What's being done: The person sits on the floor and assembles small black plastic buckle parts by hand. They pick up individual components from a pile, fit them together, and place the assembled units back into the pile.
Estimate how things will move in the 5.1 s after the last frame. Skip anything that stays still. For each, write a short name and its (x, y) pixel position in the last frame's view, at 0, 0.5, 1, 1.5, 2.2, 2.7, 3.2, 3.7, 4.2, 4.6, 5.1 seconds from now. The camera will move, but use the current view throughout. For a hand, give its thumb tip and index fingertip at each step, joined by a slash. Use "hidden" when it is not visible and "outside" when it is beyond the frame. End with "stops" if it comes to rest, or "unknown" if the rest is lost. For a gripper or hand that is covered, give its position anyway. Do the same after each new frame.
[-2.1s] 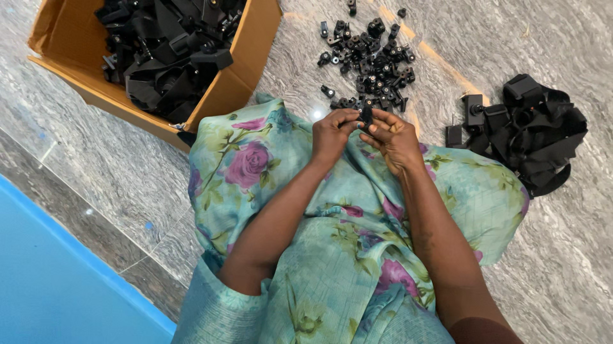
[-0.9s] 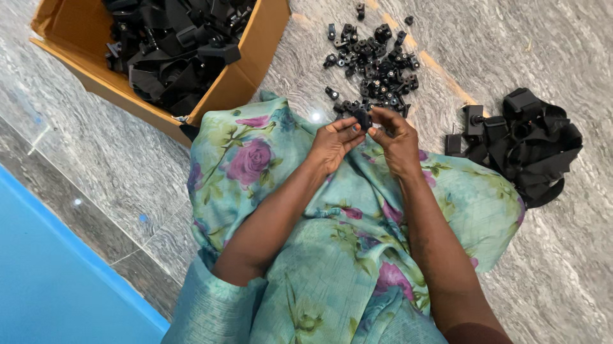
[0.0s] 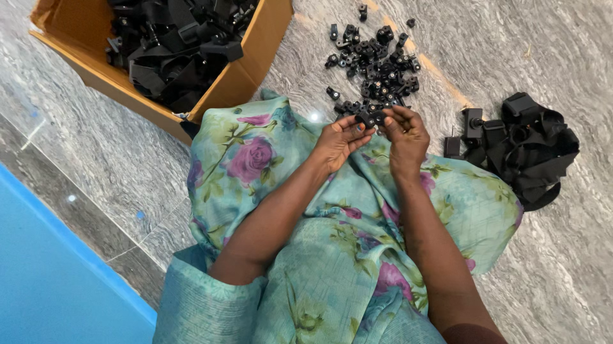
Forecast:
black plastic buckle part: (368, 118) (366, 120) (366, 120) (368, 122) (379, 131) stops
left hand: (362, 127)/(365, 118) (363, 127)/(364, 118) (364, 127)/(366, 119) (364, 130)/(369, 123) (365, 130)/(370, 130) (372, 133)/(377, 125) (369, 132)/(372, 127) stops
right hand: (388, 119)/(395, 108) (381, 123)/(391, 109) (378, 125)/(387, 111) (376, 131)/(382, 114) (378, 143)/(392, 109) (378, 139)/(396, 123) (382, 144)/(382, 126) (381, 141)/(392, 115) stops

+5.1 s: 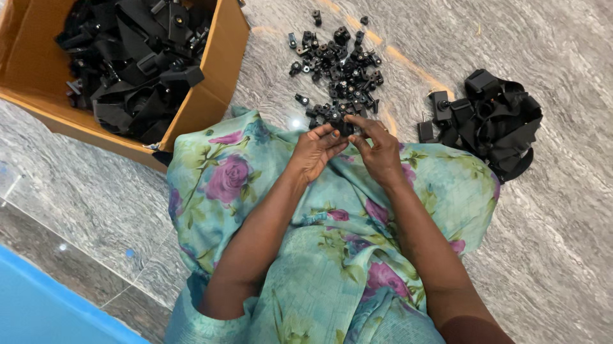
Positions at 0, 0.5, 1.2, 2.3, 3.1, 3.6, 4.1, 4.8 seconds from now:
black plastic buckle part: (343, 127) (347, 133) (344, 130) (341, 127) (336, 127) (340, 132) (340, 134) (334, 137)
left hand: (336, 134)/(338, 128) (342, 139)/(347, 131) (340, 137)/(343, 129) (340, 136)/(330, 116) (336, 130)/(340, 126) (335, 131)/(342, 129) (337, 130)/(346, 129) (332, 129)/(337, 138)
right hand: (350, 140)/(351, 117) (353, 123)/(364, 135) (351, 134)/(355, 116) (349, 143)/(348, 122) (342, 132)/(343, 126) (339, 135)/(349, 142) (347, 129)/(345, 144) (332, 148)/(339, 149)

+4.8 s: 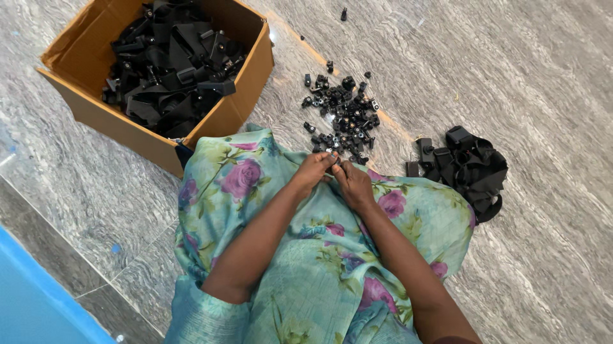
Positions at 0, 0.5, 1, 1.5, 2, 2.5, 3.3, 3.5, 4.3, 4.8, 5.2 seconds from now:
black plastic buckle part: (336, 161) (336, 159) (348, 141) (341, 150) (352, 150) (346, 148) (325, 111) (312, 99) (332, 106) stops
left hand: (335, 155)/(338, 164) (334, 154)/(337, 163) (324, 148)/(331, 158) (326, 155)/(332, 156) (330, 156)/(334, 157) (319, 152)/(328, 157) (301, 115)/(303, 114) (300, 110)/(299, 109) (319, 115)/(311, 105) (309, 113)/(311, 106) (314, 124)/(308, 104)
right hand: (335, 168)/(340, 172) (340, 159)/(336, 178) (341, 152)/(332, 164) (333, 158)/(332, 174) (338, 158)/(336, 178) (338, 155)/(325, 162) (359, 147)/(351, 161) (348, 155)/(347, 168) (324, 168)/(328, 173) (322, 164)/(326, 168) (315, 170)/(320, 173)

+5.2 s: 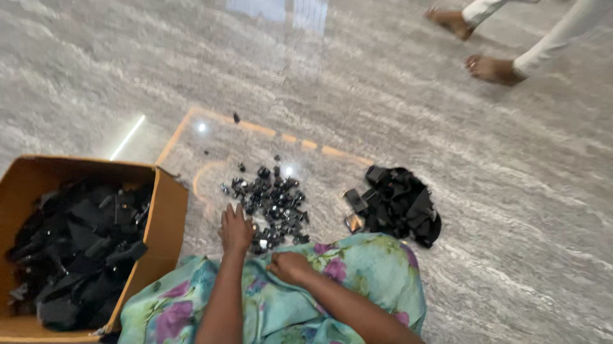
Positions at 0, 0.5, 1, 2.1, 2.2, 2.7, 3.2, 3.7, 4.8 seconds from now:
black plastic buckle part: hidden hidden hidden hidden hidden hidden hidden (310, 199) (293, 201)
left hand: (251, 220)/(239, 204) (260, 235)/(250, 224) (263, 251)/(254, 246) (260, 255)/(259, 251) (267, 252)/(259, 248) (245, 240)/(237, 230) (250, 223)/(240, 212) (249, 224)/(239, 213) (259, 224)/(254, 214)
right hand: (267, 268)/(275, 266) (287, 251)/(289, 248) (323, 241)/(328, 236) (321, 236)/(329, 232) (322, 236)/(328, 233) (322, 213)/(328, 209) (292, 199)/(293, 183) (308, 197)/(306, 193) (298, 199)/(293, 196)

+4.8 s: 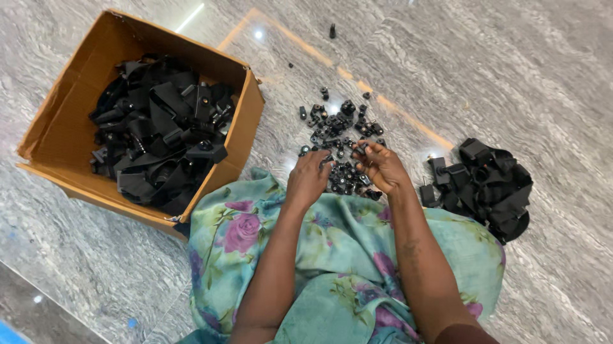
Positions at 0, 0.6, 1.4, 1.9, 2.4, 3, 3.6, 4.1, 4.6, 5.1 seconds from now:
black plastic buckle part: (361, 150) (360, 189) (355, 199) (358, 194) (357, 188) (359, 198) (329, 168) hidden hidden hidden
left hand: (331, 163)/(327, 151) (358, 187)/(359, 178) (355, 178)/(340, 191) (358, 181)/(341, 197) (358, 182)/(347, 192) (359, 191)/(357, 186) (328, 174)/(326, 162) (334, 169)/(322, 151) (341, 196)/(333, 175) (359, 224)/(358, 219)
right hand: (368, 149)/(362, 145) (364, 191)/(365, 183) (356, 209)/(361, 205) (362, 202)/(363, 207) (365, 185)/(358, 199) (359, 186)/(352, 190) (361, 187)/(358, 185) (374, 176)/(369, 177) (389, 172)/(399, 165) (371, 185)/(385, 169)

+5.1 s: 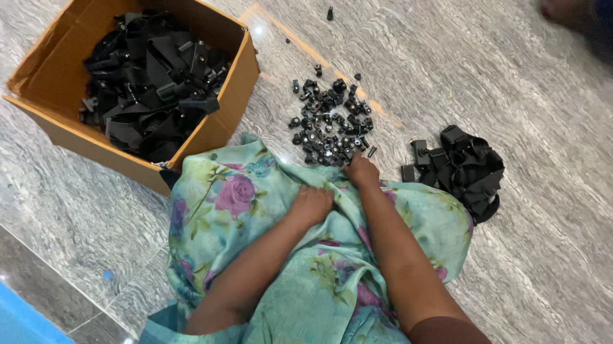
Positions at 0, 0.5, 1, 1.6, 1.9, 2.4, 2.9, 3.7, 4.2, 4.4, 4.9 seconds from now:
black plastic buckle part: hidden hidden (331, 95) (361, 142) (346, 162) (343, 169) (332, 173) (329, 175) (330, 170) stops
left hand: (326, 200)/(325, 195) (329, 212)/(326, 213) (325, 213)/(323, 210) (343, 172)/(340, 172) (331, 155)/(337, 163) (325, 169)/(326, 172) (324, 170)/(327, 174) (325, 173)/(326, 175) (321, 165)/(324, 169) (327, 171)/(326, 166) (321, 164)/(319, 159)
right hand: (343, 169)/(358, 156) (363, 115)/(366, 116) (326, 102)/(327, 96) (366, 143)/(365, 139) (354, 164)/(354, 154) (340, 173)/(338, 161) (339, 172)/(334, 169) (334, 171)/(330, 173) (339, 165)/(332, 171) (339, 164)/(335, 173) (341, 164)/(338, 171)

